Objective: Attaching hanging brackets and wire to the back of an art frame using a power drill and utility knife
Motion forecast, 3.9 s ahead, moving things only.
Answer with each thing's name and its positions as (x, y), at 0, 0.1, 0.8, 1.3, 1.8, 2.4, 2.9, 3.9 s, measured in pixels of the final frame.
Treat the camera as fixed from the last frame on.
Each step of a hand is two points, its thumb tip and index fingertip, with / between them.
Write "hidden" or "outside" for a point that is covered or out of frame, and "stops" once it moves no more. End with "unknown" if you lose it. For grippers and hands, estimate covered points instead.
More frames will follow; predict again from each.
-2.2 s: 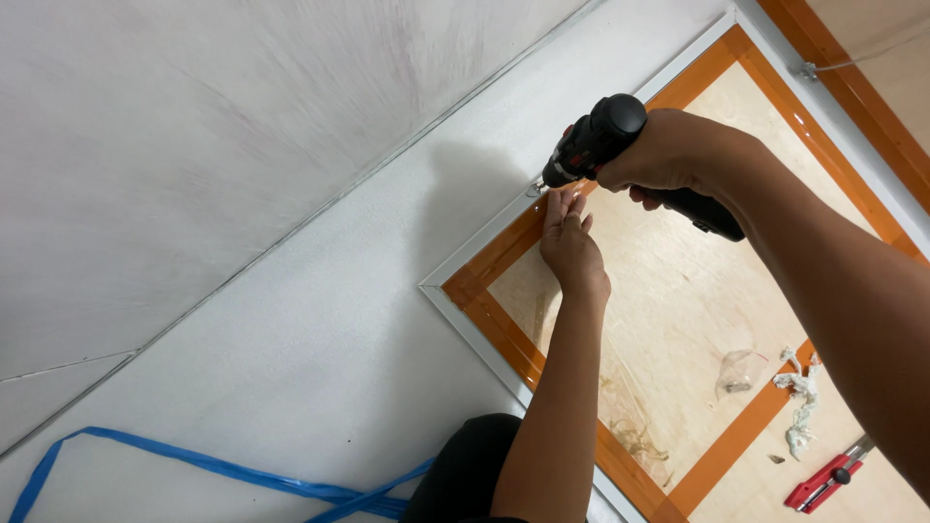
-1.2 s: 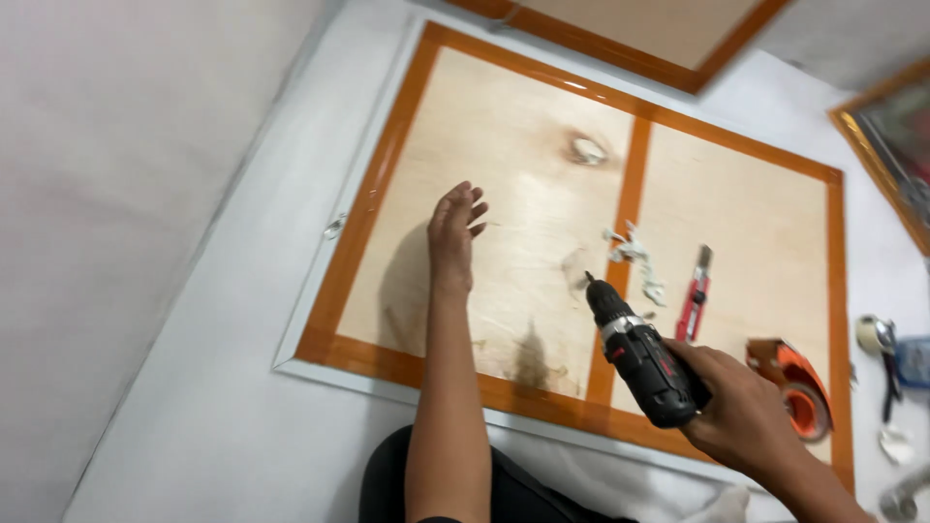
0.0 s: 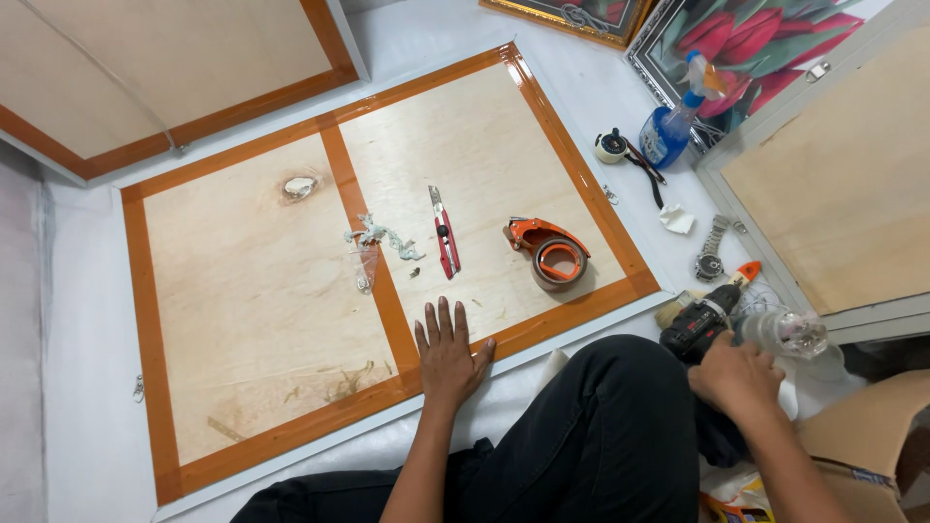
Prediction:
red utility knife: (443, 234) (443, 234) (443, 234) (443, 234) (451, 232) (479, 192) (649, 185) (724, 297)
orange tape dispenser: (549, 253) (549, 253) (549, 253) (549, 253) (549, 253) (549, 253) (549, 253) (550, 225)
crumpled paper and plastic scraps: (376, 240) (376, 240) (376, 240) (400, 238) (430, 254) (386, 252) (494, 257) (689, 266)
left hand: (492, 339)/(455, 302) (494, 339)/(456, 301) (443, 282)/(397, 257) (457, 265)/(421, 237) (434, 266)/(408, 208) (386, 236)/(395, 260) (640, 271)/(623, 276) (625, 231)/(606, 213)
right hand: (701, 367)/(728, 351) (678, 341)/(702, 289) (654, 301)/(676, 293) (461, 232)/(450, 220) (451, 261)/(448, 253) (461, 202)/(466, 212) (654, 168)/(660, 150) (727, 305)/(736, 279)

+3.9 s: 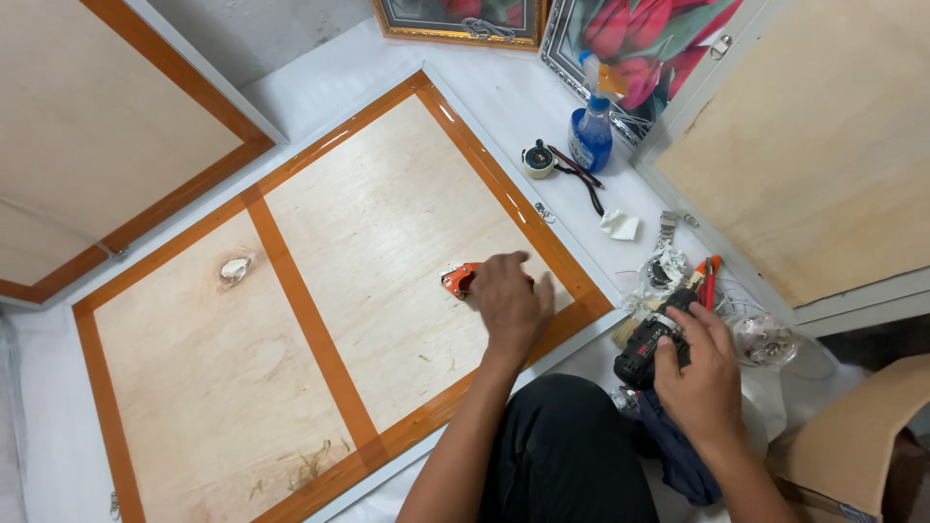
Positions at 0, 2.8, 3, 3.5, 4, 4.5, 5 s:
orange tape dispenser: (468, 280) outside stops
gray hanging wire: hidden (171, 465) (138, 504) (190, 438) outside (210, 455) (204, 455)
left hand: (547, 274)/(525, 257) outside/(331, 495) outside outside outside outside outside
right hand: (663, 345)/(670, 313) (171, 512)/outside outside (570, 261)/(575, 267) (641, 118)/(638, 142) (282, 356)/(308, 356) (596, 270)/(609, 290)

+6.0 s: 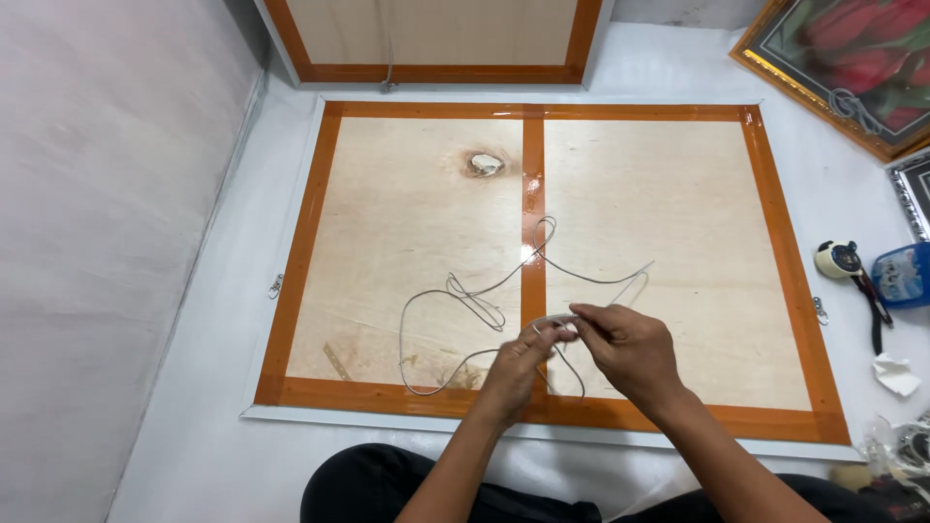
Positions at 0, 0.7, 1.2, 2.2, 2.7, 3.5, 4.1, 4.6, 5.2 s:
gray hanging wire: (494, 288) (497, 274) (499, 272) (500, 274) (499, 275) (502, 277) (500, 331) (520, 344) (591, 338)
left hand: (555, 326)/(575, 335) (571, 332)/(571, 335) (525, 291)/(541, 301) (557, 319)/(556, 313) (556, 321)/(557, 312) (506, 292)/(514, 290) (13, 415)/(19, 399) outside/(6, 413) (541, 300)/(494, 248)
right hand: (580, 319)/(575, 308) (573, 307)/(568, 309) (565, 329)/(560, 340) (567, 320)/(570, 318) (569, 323)/(566, 321) (571, 330)/(566, 323) (882, 266)/(874, 293) outside (911, 315)/(906, 311)

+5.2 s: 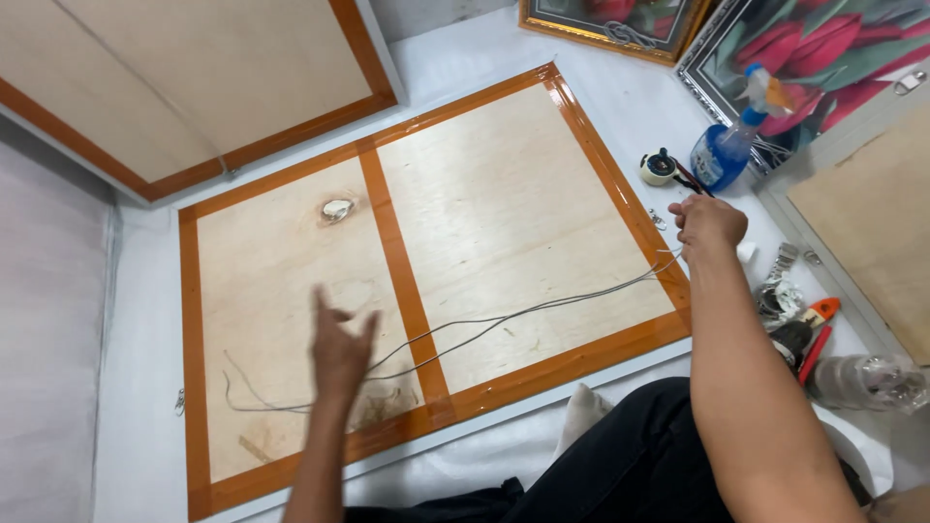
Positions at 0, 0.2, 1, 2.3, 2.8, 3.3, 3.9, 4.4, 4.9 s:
left hand: (376, 320)/(316, 291) (584, 266)/(570, 237) (655, 218)/(650, 222) (657, 222)/(664, 218) (640, 204)/(638, 206) (662, 217)/(651, 221) (673, 196)/(667, 208) (658, 234)/(673, 216) (660, 226)/(671, 214)
right hand: (693, 203)/(688, 201) (705, 218)/(701, 218) (682, 224)/(684, 226) (671, 223)/(673, 225) (669, 224)/(668, 238) (678, 229)/(678, 235) (673, 220)/(671, 226) stops

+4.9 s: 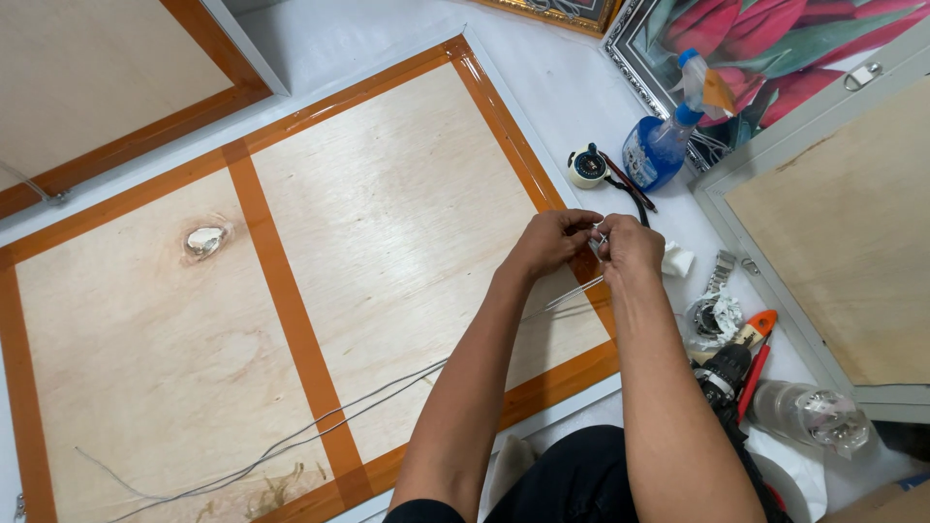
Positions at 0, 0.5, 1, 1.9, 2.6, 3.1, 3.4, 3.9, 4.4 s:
gray hanging wire: (378, 395) (379, 399) (490, 284) (409, 336) outside outside outside outside outside
left hand: (589, 236)/(601, 219) (585, 223)/(588, 217) (469, 296)/(442, 278) (346, 393)/(364, 392) outside outside outside outside outside
right hand: (604, 231)/(606, 227) (595, 235)/(597, 232) (425, 379)/(436, 378) (493, 254)/(503, 256) outside/(170, 513) outside/(88, 520) outside outside outside

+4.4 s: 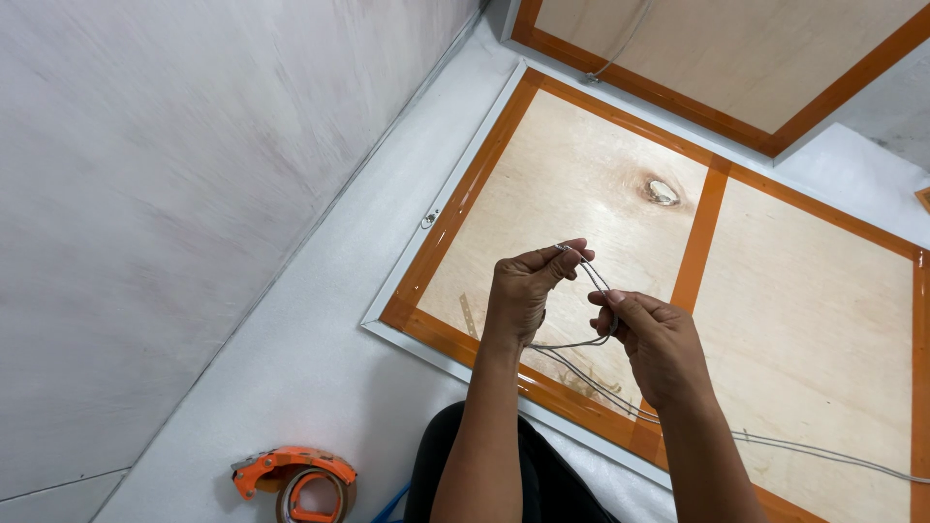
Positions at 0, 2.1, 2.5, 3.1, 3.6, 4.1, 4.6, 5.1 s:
gray hanging wire: (596, 386) hidden (551, 301) (613, 344) (538, 296) stops
right hand: (616, 290)/(597, 294) outside outside (582, 215)/(592, 212) (471, 186)/(469, 183) (443, 193)/(441, 194) stops

